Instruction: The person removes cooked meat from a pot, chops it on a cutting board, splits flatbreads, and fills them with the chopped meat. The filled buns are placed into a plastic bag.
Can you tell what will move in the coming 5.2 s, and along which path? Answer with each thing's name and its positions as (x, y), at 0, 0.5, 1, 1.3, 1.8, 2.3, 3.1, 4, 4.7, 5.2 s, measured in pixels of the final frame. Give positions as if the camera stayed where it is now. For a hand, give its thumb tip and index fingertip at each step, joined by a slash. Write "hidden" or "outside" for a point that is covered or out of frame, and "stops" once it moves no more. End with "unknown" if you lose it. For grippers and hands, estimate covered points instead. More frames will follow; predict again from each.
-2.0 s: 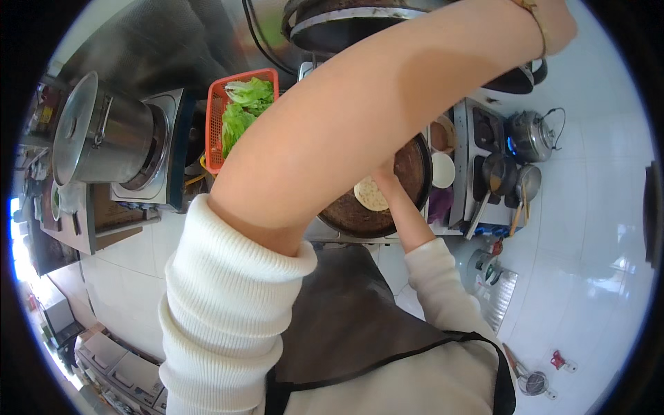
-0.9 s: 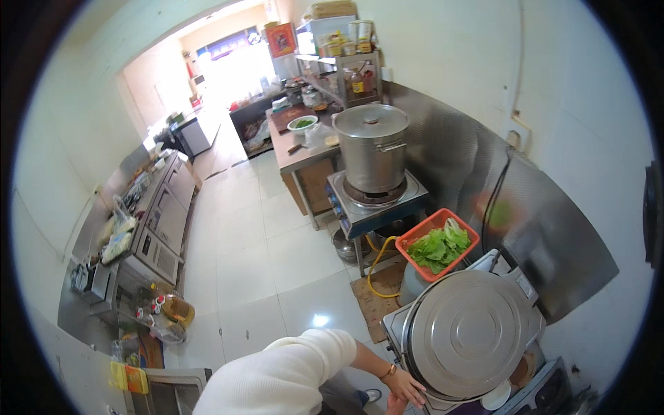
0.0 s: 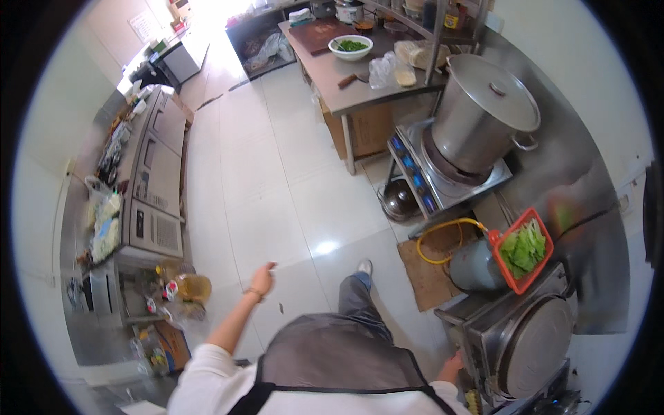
left hand: (269, 273)/(275, 264) (236, 227)/(236, 232) (232, 144)/(233, 148) (234, 62)/(235, 64) (247, 49)/(249, 51) (289, 10)/(291, 13) outside outside outside outside
right hand: (463, 350)/(458, 352) (339, 155)/(342, 154) (284, 40)/(284, 40) (319, 4)/(320, 6) outside outside (317, 1)/(319, 0) outside (311, 2)/outside outside

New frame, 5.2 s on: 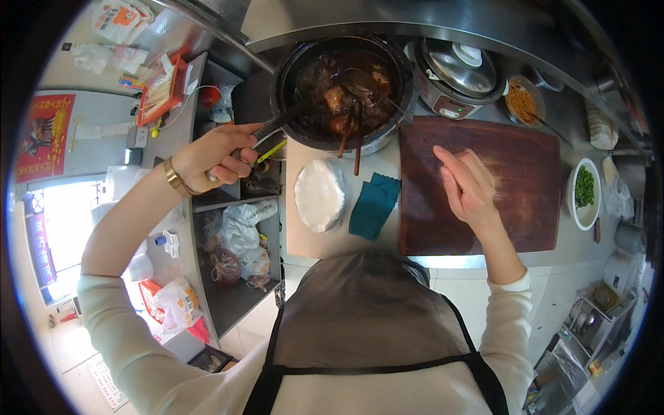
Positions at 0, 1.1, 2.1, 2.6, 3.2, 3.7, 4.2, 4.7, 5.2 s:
small steel ladle: (386, 99) (394, 96) (385, 120) stops
pair of brown chopsticks: (353, 140) (353, 140) (403, 143) (430, 145) (425, 116) (410, 84) (427, 87) (447, 129) (461, 141)
portion of braised meat chunks: (334, 99) (321, 87) (324, 89) (316, 94) (316, 95) (317, 94) (316, 94) (316, 93) (318, 80)
left hand: (251, 140)/(267, 130) (241, 184)/(257, 161) (234, 179)/(252, 158) (220, 191)/(239, 166) (218, 194)/(237, 170) (213, 196)/(234, 174) (212, 197)/(233, 175) (216, 196)/(235, 173) (214, 203)/(234, 175)
right hand: (443, 166)/(440, 147) (426, 121)/(419, 100) (368, 119)/(367, 111) (427, 145)/(430, 135) (442, 141)/(438, 128) (407, 90)/(401, 84) (433, 86)/(428, 79) (454, 137)/(449, 126) (479, 154)/(470, 142)

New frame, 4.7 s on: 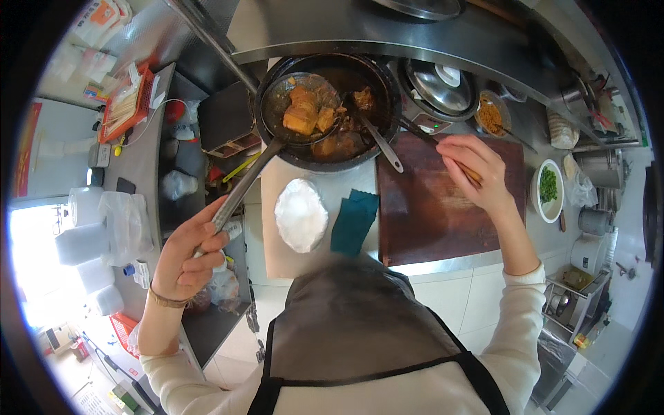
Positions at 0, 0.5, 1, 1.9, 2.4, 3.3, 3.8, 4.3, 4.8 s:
long-handled mesh skimmer: (276, 145) (278, 142) (388, 163) (468, 188) (457, 181) (346, 132) (288, 109) (287, 103) (265, 128)
pair of brown chopsticks: (441, 149) (455, 163) (508, 210) (481, 227) (480, 229) (510, 219) (385, 169) (427, 164) (438, 176)
portion of braised meat chunks: (306, 111) (310, 98) (416, 116) (467, 192) (458, 181) stops
left hand: (208, 225)/(224, 197) (206, 232)/(224, 200) (287, 267)/(304, 222) (412, 262)/(432, 229) (399, 252)/(424, 225) (311, 292)/(292, 241) (249, 207)/(255, 163) (236, 166)/(259, 124) (219, 182)/(228, 152)
right hand: (446, 156)/(442, 146) (469, 171)/(460, 160) (521, 228)/(518, 217) (481, 230)/(478, 224) (480, 233)/(477, 227) (528, 231)/(517, 223) (382, 172)/(375, 150) (384, 172)/(379, 159) (392, 178)/(390, 163)

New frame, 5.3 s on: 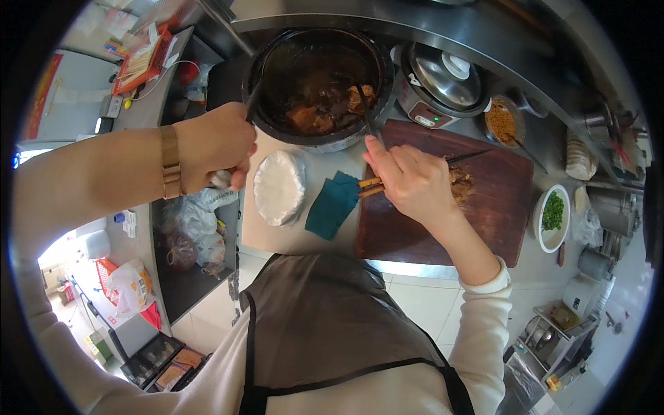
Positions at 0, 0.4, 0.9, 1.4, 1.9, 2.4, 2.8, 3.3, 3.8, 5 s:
long-handled mesh skimmer: (255, 95) (272, 104) (268, 120) (274, 107) (262, 110) (263, 106) (263, 104) (260, 108) (264, 104) (257, 122)
small steel ladle: (368, 116) (368, 105) (362, 82) (355, 57) (339, 79) (347, 89) (340, 132) (361, 101) (325, 178) (364, 149)
pair of brown chopsticks: (420, 173) (425, 177) (443, 190) (460, 158) (380, 141) (452, 156) (425, 203) (434, 192) (407, 256) (371, 257)
portion of braised meat pieces: hidden hidden hidden (340, 63) (328, 67) (317, 52) (329, 57) (323, 45) (319, 55) (325, 62)
left hand: (247, 137)/(257, 128) (263, 134)/(268, 134) (241, 134)/(245, 134) (219, 154)/(240, 135) (212, 176)/(233, 152) (214, 179)/(231, 151) (213, 178)/(231, 150) (212, 195)/(224, 164) (201, 192)/(215, 162) (191, 196)/(211, 168)
right hand: (372, 158)/(372, 140) (377, 160)/(378, 140) (411, 159)/(414, 137) (429, 119)/(430, 99) (366, 120)/(353, 97) (400, 159)/(386, 127) (385, 202)/(370, 179) (393, 179)/(385, 154) (357, 253)/(348, 240) (372, 215)/(377, 206)

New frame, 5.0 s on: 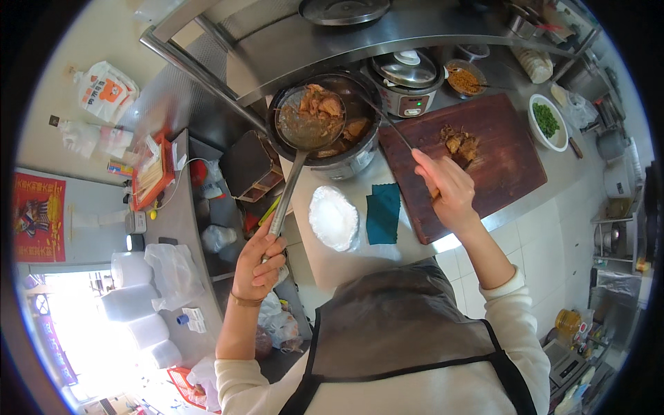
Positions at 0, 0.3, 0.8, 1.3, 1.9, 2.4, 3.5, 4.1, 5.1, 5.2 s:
long-handled mesh skimmer: (301, 156) (338, 146) (475, 137) (490, 155) (492, 152) (471, 153) (269, 127) (250, 119) (294, 113) (295, 113)
small steel ladle: (389, 124) (419, 117) (504, 118) (515, 152) (516, 156) (516, 148) (379, 106) (348, 100) (359, 120) (359, 120)
pair of brown chopsticks: (436, 194) (473, 165) (557, 167) (542, 188) (542, 192) (545, 189) (439, 101) hidden (402, 134) (403, 136)
portion of braised meat pieces: (321, 103) (318, 96) (397, 84) (445, 140) (442, 145) stops
left hand: (268, 236)/(276, 210) (282, 237)/(291, 210) (381, 244)/(380, 211) (442, 239)/(437, 206) (438, 239)/(435, 206) (427, 237)/(424, 208) (307, 240)/(285, 216) (295, 227)/(279, 204) (307, 207)/(296, 174) (309, 207)/(298, 175)
right hand: (419, 169)/(418, 152) (447, 149)/(447, 127) (545, 137)/(535, 132) (526, 180)/(527, 170) (528, 183)/(527, 174) (531, 180)/(531, 169) (436, 100)/(413, 94) (402, 109)/(379, 98) (378, 147)/(368, 133) (377, 151)/(368, 137)

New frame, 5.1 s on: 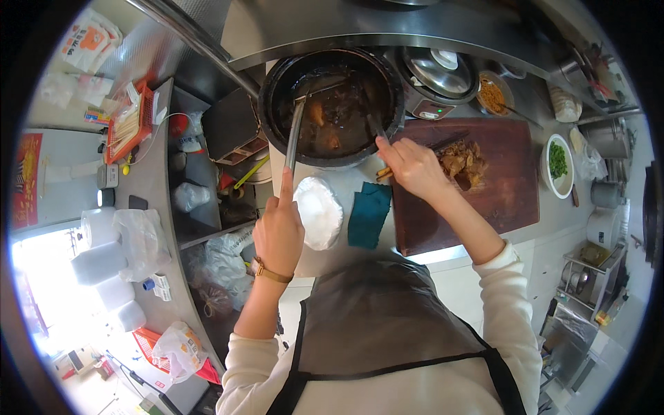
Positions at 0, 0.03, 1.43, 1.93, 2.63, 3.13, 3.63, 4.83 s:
steel pot lid with dark rim: (410, 2) (410, 2) (410, 2) outside (221, 128) (322, 104) (308, 105) (308, 105)
long-handled mesh skimmer: (298, 114) (299, 114) (318, 131) (327, 231) stops
small steel ladle: (371, 116) (371, 116) (365, 146) (365, 146) hidden hidden hidden hidden
pair of brown chopsticks: (420, 158) (421, 160) (346, 169) (346, 169) hidden hidden hidden hidden
cleaver with wooden handle: (575, 194) (575, 194) (575, 194) (575, 194) (575, 194) (575, 194) (575, 194) (551, 239)
left hand: (291, 208)/(285, 169) (293, 208)/(286, 170) (344, 245)/(321, 197) (263, 249)/(259, 223) (174, 155)/(205, 102) (325, 89)/(312, 72) (269, 116)/(244, 88) (368, 211)/(360, 194)
right hand: (385, 154)/(379, 138) (383, 159)/(378, 142) (437, 42)/(430, 39) (421, 2)/(418, 9) (326, 200)/(302, 198) (468, 248)/(455, 242) (551, 186)/(549, 182) (537, 267)/(538, 263)

